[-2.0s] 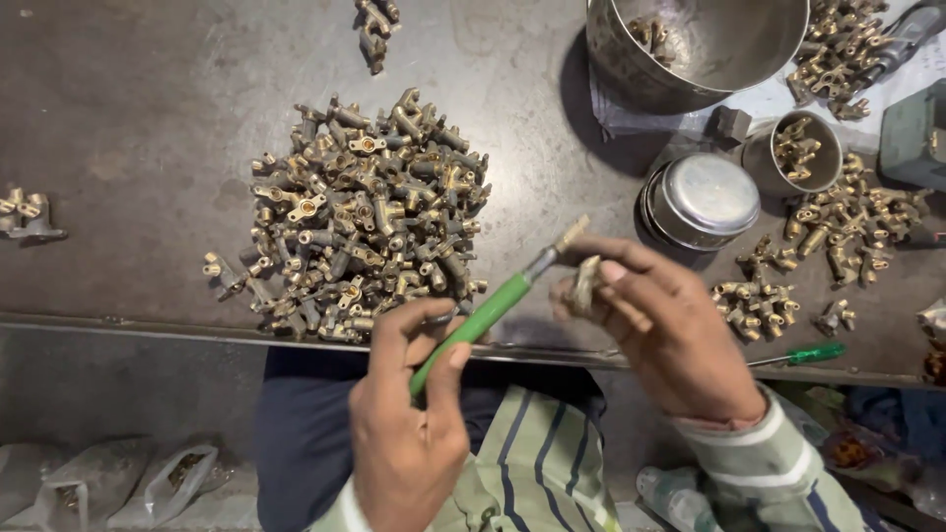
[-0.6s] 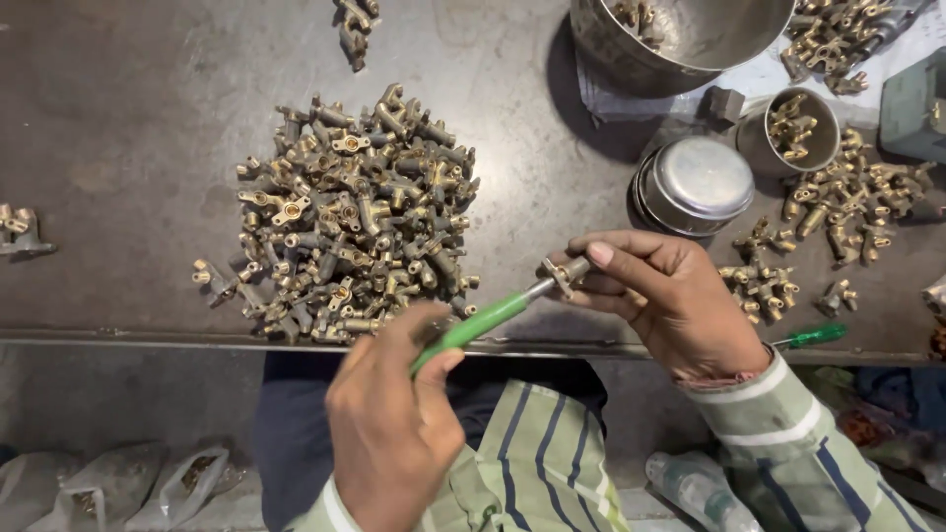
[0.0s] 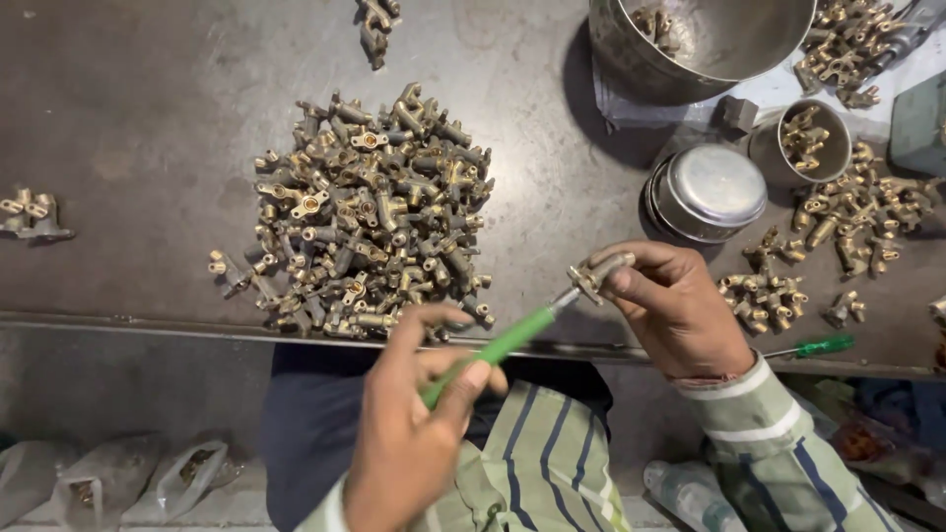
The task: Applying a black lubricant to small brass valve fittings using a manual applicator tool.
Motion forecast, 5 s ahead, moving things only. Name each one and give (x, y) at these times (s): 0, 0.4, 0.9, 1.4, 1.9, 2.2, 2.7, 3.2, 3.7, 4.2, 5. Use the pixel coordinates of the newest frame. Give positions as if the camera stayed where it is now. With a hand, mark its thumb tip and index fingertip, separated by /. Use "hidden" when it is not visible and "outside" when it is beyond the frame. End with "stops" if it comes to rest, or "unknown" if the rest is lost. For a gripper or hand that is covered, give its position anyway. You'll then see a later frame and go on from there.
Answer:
green-handled applicator tool: (506, 343) (518, 336) (507, 334) (498, 327) (478, 323) (417, 355) (398, 365) (503, 337) (423, 414) (512, 352) (648, 425)
brass valve fitting: (597, 276) (604, 265) (649, 225) (580, 280) (695, 115) hidden hidden hidden hidden hidden hidden
brass valve fitting: (477, 312) (477, 312) (477, 312) (477, 312) (477, 312) (477, 312) (493, 311) (550, 305) (467, 365) (629, 318) (655, 375)
left hand: (479, 368)/(471, 328) (497, 351)/(488, 324) (490, 354)/(470, 319) (469, 353)/(462, 332) (474, 339)/(435, 300) (418, 365)/(377, 333) (389, 379)/(356, 352) (454, 387)/(475, 337) (420, 438)/(403, 401) (496, 376)/(471, 314) (520, 383)/(532, 294)
right hand: (617, 274)/(598, 261) (627, 261)/(606, 255) (669, 233)/(643, 234) (605, 265)/(579, 259) (734, 114)/(730, 91) (680, 153)/(670, 139) (513, 318)/(513, 299) (573, 309)/(560, 285) (596, 279)/(577, 280) (616, 278)/(587, 267) (606, 367)/(577, 327)

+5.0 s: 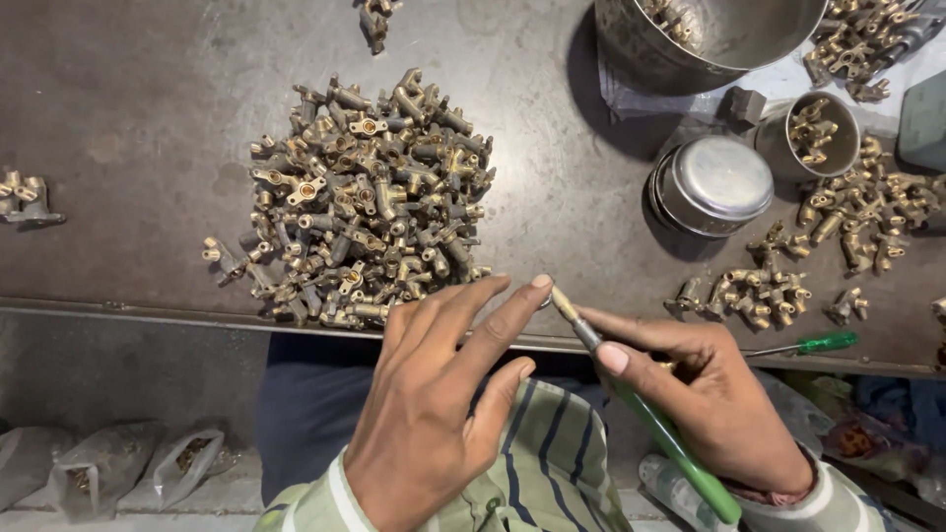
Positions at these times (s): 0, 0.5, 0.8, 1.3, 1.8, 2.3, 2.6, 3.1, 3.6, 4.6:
green-handled applicator tool: (650, 415) (655, 418) (655, 413) (484, 299) (514, 329) (490, 336) (467, 338) (457, 335) (455, 331) (470, 343)
brass valve fitting: (664, 364) (629, 332) (608, 312) (573, 280) (624, 266) (570, 274) (544, 257) (531, 255) (539, 247) (556, 290)
left hand: (523, 370)/(538, 279) (512, 362)/(545, 284) (528, 368)/(551, 286) (457, 335)/(441, 296) (471, 342)/(468, 297) (445, 354)/(437, 306) (432, 356)/(420, 313) (419, 358)/(406, 316) (424, 352)/(409, 307) (429, 367)/(419, 335)
right hand: (610, 356)/(580, 316) (613, 350)/(579, 317) (618, 344)/(578, 313) (597, 254)/(565, 232) (637, 255)/(606, 206) (591, 269)/(569, 249) (591, 250)/(558, 231) (595, 247)/(564, 238) (799, 150)/(750, 158) (571, 285)/(549, 265)

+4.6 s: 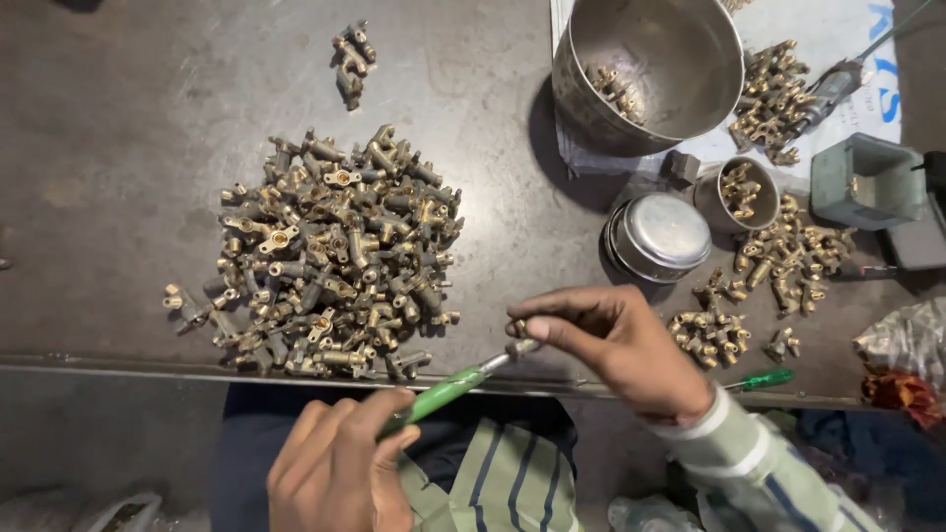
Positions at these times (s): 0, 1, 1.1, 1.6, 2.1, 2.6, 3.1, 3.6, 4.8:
green-handled applicator tool: (442, 393) (474, 397) (459, 384) (467, 383) (456, 388) (448, 389) (445, 379) (419, 379) (372, 381)
brass valve fitting: (523, 338) (534, 313) (536, 310) (536, 316) (542, 312) (534, 323) (525, 324) (650, 99) hidden
left hand: (401, 419)/(392, 388) (433, 425)/(425, 378) (441, 408)/(422, 367) (446, 400)/(441, 368) (442, 403)/(438, 371) (436, 401)/(422, 369) (414, 403)/(400, 376) (401, 396)/(376, 370) (359, 400)/(325, 370)
right hand: (536, 332)/(515, 314) (556, 305)/(537, 296) (556, 307)/(537, 296) (559, 301)/(542, 298) (561, 310)/(541, 296) (546, 323)/(525, 303) (548, 322)/(532, 300) (729, 129)/(722, 98) (466, 311)/(466, 286)

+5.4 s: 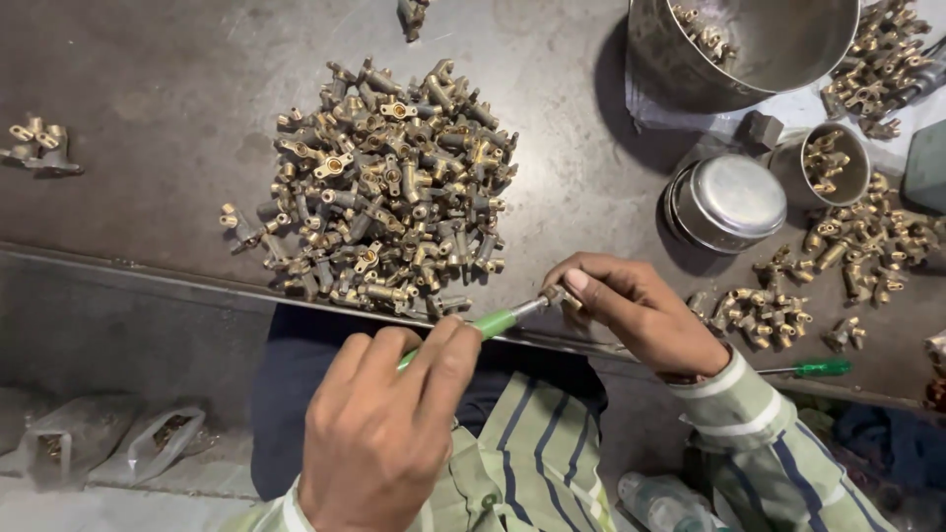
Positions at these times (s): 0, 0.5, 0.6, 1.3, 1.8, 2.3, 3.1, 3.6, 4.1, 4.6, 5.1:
green-handled applicator tool: (488, 325) (450, 367) (445, 387) (474, 352) (614, 364) (642, 392) (634, 368) (485, 294) (496, 290) (515, 281) (517, 302)
brass valve fitting: (562, 296) (520, 322) (517, 337) (588, 266) hidden hidden hidden (605, 243) (600, 236) (593, 249) (594, 245)
left hand: (444, 367)/(461, 315) (419, 412)/(434, 361) (431, 413)/(428, 360) (460, 373)/(438, 318) (509, 368)/(484, 274) (505, 337)/(529, 246) (518, 344)/(537, 254) (462, 311)/(447, 267) (467, 311)/(461, 269) (459, 316)/(466, 278) (500, 316)/(490, 280)
right hand: (573, 278)/(552, 297) (530, 290)/(543, 327) (532, 297)/(549, 343) (600, 240)/(564, 238) (588, 310)/(561, 282) (599, 332)/(563, 293) (613, 306)/(566, 278) (630, 228)/(597, 214) (633, 242)/(603, 207) (618, 245)/(600, 229) (622, 240)/(599, 225)

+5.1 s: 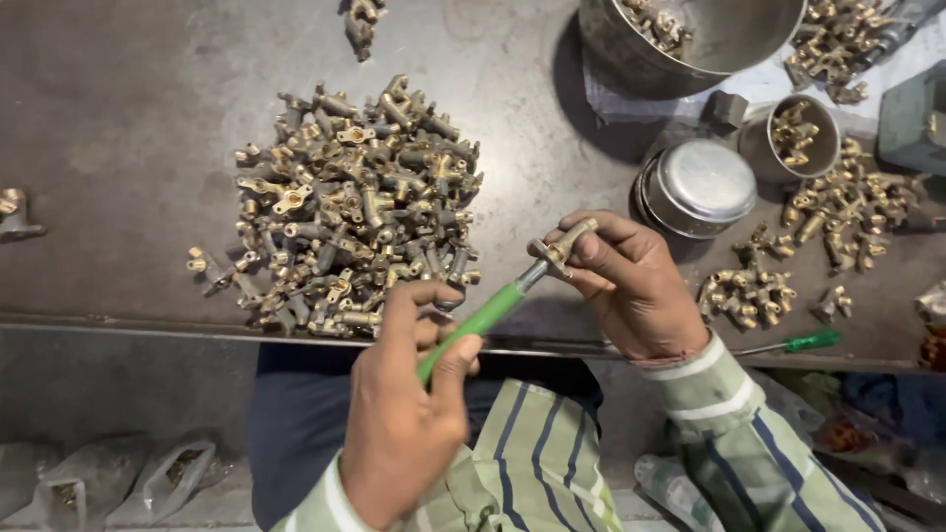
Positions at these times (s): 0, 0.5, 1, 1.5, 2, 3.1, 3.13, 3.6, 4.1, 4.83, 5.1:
green-handled applicator tool: (483, 318) (507, 314) (499, 320) (492, 315) (507, 340) (511, 364) (512, 364) (477, 346) (470, 287) (365, 321) (378, 319)
brass valve fitting: (562, 247) (574, 242) (628, 206) (562, 276) (637, 239) (605, 268) (606, 271) (542, 307) hidden hidden hidden
brass valve fitting: (461, 266) (461, 266) (461, 266) (461, 266) (461, 266) (461, 266) (461, 266) (461, 266) (455, 267) (444, 268) (453, 285)
left hand: (467, 334)/(453, 299) (481, 335)/(475, 301) (484, 337)/(469, 297) (448, 349)/(454, 313) (486, 361)/(475, 309) (495, 359)/(516, 323) (501, 359)/(521, 324) (469, 360)/(465, 302) (454, 318)/(432, 244) (348, 351)/(322, 306) (364, 348)/(336, 299)
right hand: (587, 239)/(564, 226) (598, 235)/(580, 223) (653, 209)/(626, 199) (591, 262)/(573, 250) (675, 223)/(647, 216) (656, 243)/(627, 233) (644, 257)/(616, 245) (645, 210)/(596, 210) (573, 233)/(559, 224) (441, 279)/(466, 247) (471, 270)/(475, 260)

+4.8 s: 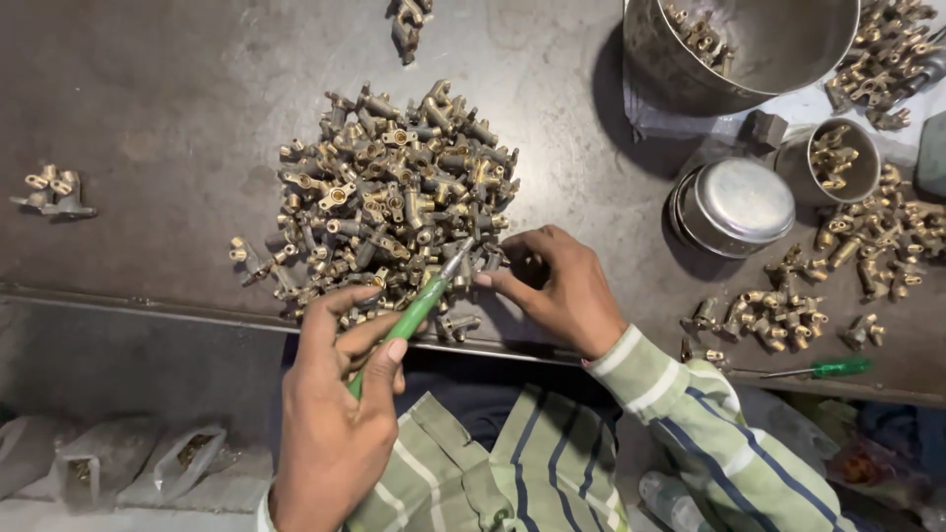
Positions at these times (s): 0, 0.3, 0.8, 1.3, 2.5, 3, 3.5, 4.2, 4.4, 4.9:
green-handled applicator tool: (414, 313) (427, 312) (452, 308) (444, 313) (500, 347) (490, 399) (524, 382) (672, 413) (678, 421) (683, 428)
brass valve fitting: (489, 267) (500, 285) (523, 262) (527, 261) (575, 291) (547, 339) (610, 306) hidden hidden hidden
left hand: (395, 342)/(373, 295) (412, 340)/(388, 289) (439, 334)/(416, 281) (429, 341)/(402, 289) (487, 367)/(473, 322) (477, 413)/(464, 358) (505, 398)/(491, 346) (554, 389)/(539, 286) (549, 378)/(576, 286) (536, 362)/(594, 281)
right hand: (484, 279)/(509, 248) (514, 272)/(518, 262) (642, 292)/(660, 313) (554, 270)/(555, 252) (584, 279)/(574, 275) (565, 325)/(549, 308) (620, 292)/(595, 281) (646, 350)/(614, 302) (651, 360)/(616, 314) (655, 359)/(611, 321)

